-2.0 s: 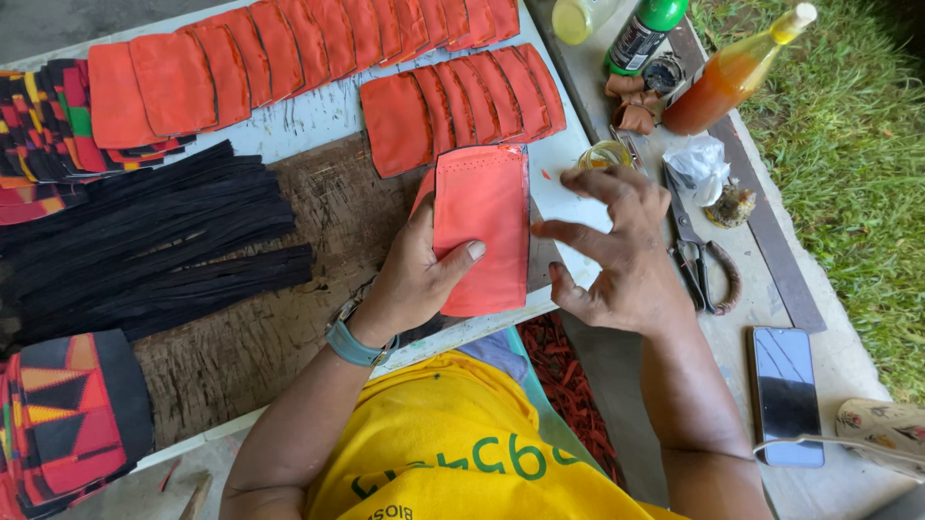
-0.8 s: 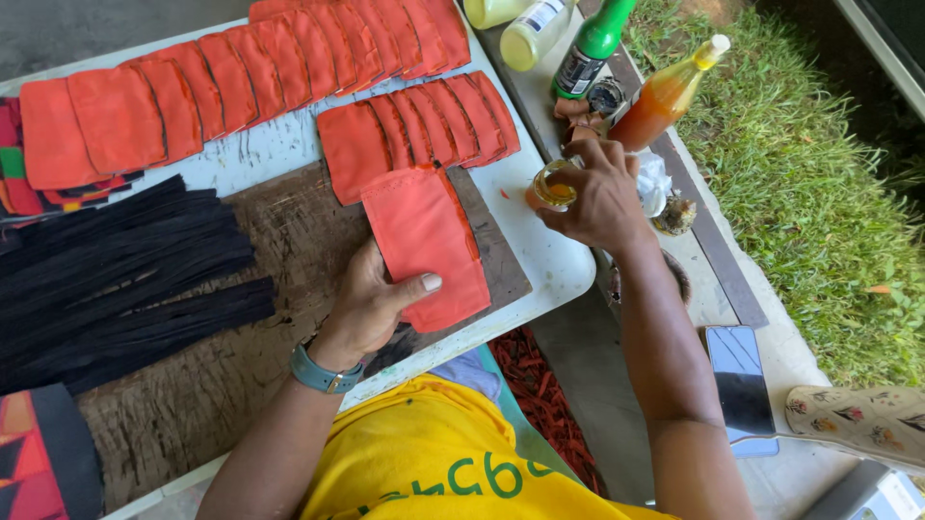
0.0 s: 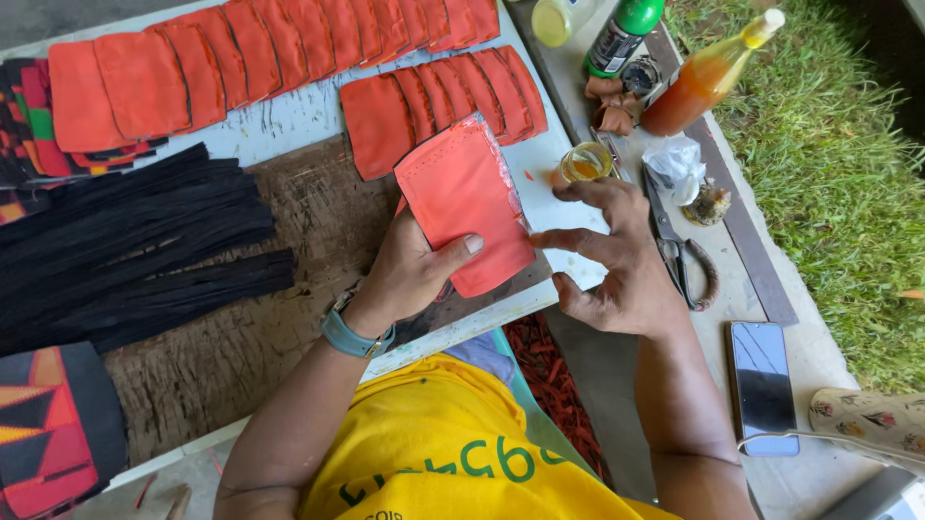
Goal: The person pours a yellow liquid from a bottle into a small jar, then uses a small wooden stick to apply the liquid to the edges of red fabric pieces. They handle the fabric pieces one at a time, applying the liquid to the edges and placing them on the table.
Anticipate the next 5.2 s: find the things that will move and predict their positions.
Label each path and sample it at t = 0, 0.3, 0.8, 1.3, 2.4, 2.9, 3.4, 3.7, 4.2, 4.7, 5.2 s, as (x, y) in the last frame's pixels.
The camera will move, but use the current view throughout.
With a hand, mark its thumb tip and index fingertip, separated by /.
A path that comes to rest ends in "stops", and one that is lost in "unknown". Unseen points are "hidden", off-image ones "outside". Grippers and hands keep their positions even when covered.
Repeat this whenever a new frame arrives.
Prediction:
red fabric piece: (465, 205) (460, 200) (436, 193) (423, 181) (451, 266) (400, 223) (351, 125) (357, 127) (366, 129) stops
red fabric piece: (404, 194) (404, 194) (404, 194) (404, 194) (404, 194) (404, 194) (404, 194) (404, 194) (444, 231) (450, 223) (437, 261)
left hand: (477, 240)/(476, 199) (475, 237)/(465, 192) (458, 225)/(455, 200) (454, 214)/(443, 186) (451, 279)/(459, 218) (390, 227)/(386, 164) (352, 129)/(324, 90) (362, 132)/(335, 93) (447, 230)/(416, 181) (445, 224)/(411, 188) (454, 232)/(457, 197)
right hand: (555, 281)/(530, 233) (547, 271)/(525, 220) (539, 281)/(521, 237) (517, 281)/(504, 227) (555, 255)/(528, 213) (547, 275)/(530, 241) (549, 271)/(558, 215) (561, 242)/(580, 189) (580, 198)/(589, 163) (608, 206)/(613, 165) (586, 243)/(573, 207)

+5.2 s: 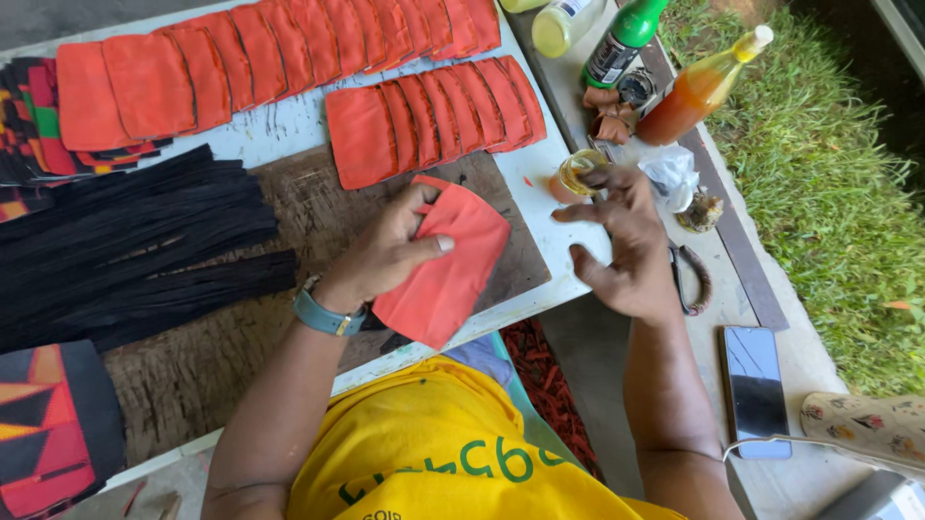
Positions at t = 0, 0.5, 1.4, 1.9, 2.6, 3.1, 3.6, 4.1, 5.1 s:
red fabric piece: (442, 263) (448, 283) (449, 267) (422, 241) (483, 240) (484, 236) (471, 224) (466, 217) (455, 208)
left hand: (449, 241)/(453, 207) (457, 257)/(467, 220) (449, 238)/(453, 199) (422, 261)/(428, 218) (479, 270)/(486, 241) (483, 261)/(489, 227) (474, 251)/(477, 218) (472, 242)/(474, 217) (471, 239)/(468, 206)
right hand: (576, 257)/(565, 222) (546, 262)/(521, 227) (533, 280)/(499, 255) (584, 211)/(589, 178) (595, 279)/(577, 219) (554, 279)/(537, 239) (550, 271)/(525, 239) (539, 297)/(523, 242) (581, 220)/(580, 183)

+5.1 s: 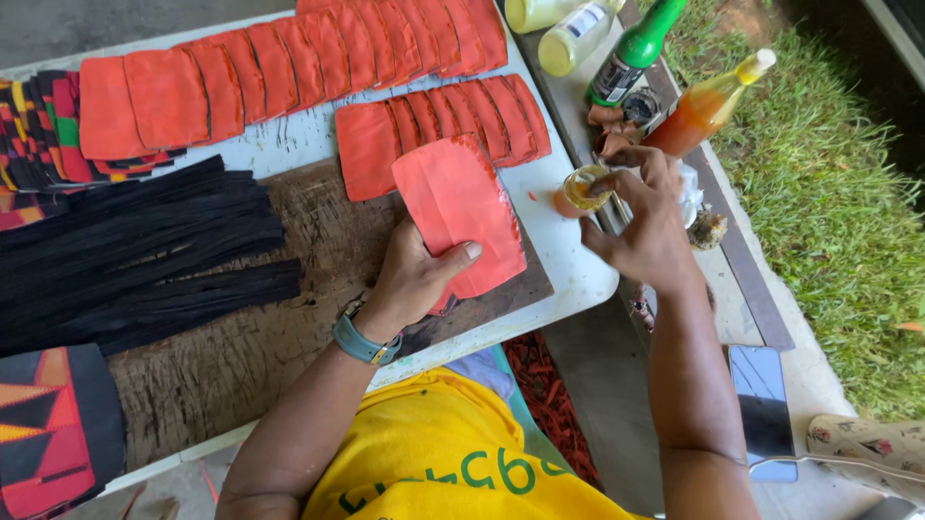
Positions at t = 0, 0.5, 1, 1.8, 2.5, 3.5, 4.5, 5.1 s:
red fabric piece: (460, 217) (464, 217) (451, 202) (429, 191) (308, 144) (356, 149) stops
red fabric piece: (419, 228) (419, 228) (419, 228) (419, 228) (419, 228) (419, 228) (427, 245) (482, 304)
left hand: (476, 247)/(473, 215) (483, 247)/(478, 211) (473, 233)/(469, 207) (460, 223)/(452, 195) (327, 164)/(310, 125) (379, 163)/(350, 129) (424, 231)/(419, 192) (488, 284)/(487, 224)
right hand: (586, 227)/(584, 190) (551, 267)/(531, 228) (550, 282)/(531, 235) (508, 290)/(511, 228) (546, 292)/(558, 241) (575, 250)/(598, 213) (594, 232)/(602, 174) (578, 289)/(558, 252)

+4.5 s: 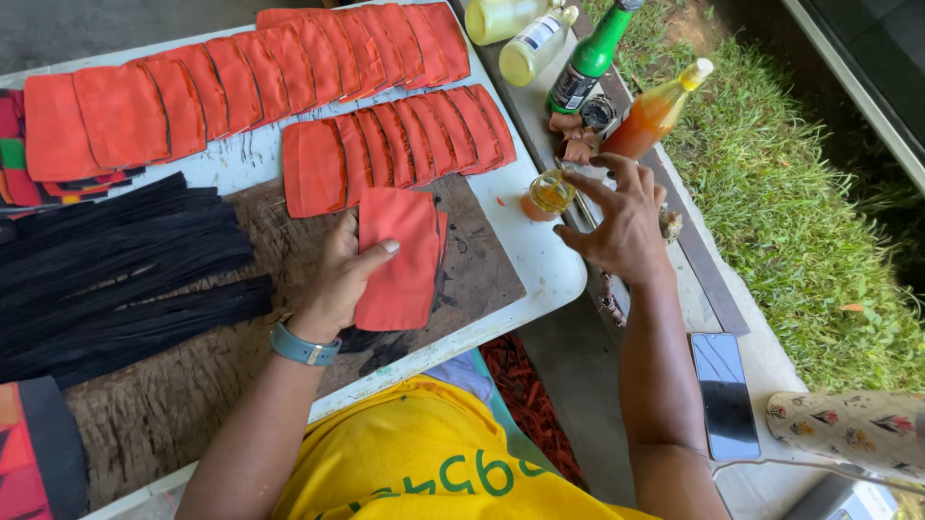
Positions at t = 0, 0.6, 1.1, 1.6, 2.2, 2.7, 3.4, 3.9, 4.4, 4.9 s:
red fabric piece: (397, 259) (451, 313) (440, 306) (439, 296) (435, 280) (404, 261) (418, 269) (433, 265) (419, 242) (409, 229)
left hand: (395, 245)/(389, 206) (459, 294)/(456, 235) (447, 287)/(447, 231) (441, 277)/(441, 224) (433, 260)/(423, 203) (398, 270)/(382, 203) (434, 285)/(424, 246) (447, 282)/(441, 238) (436, 256)/(433, 235) (429, 243)/(428, 229)
right hand: (562, 238)/(565, 182) (546, 295)/(524, 259) (535, 285)/(510, 251) (528, 309)/(501, 256) (508, 339)/(480, 282) (561, 221)/(564, 188) (560, 223)/(558, 202) (514, 315)/(485, 255) (504, 310)/(485, 256) (503, 305)/(485, 256)

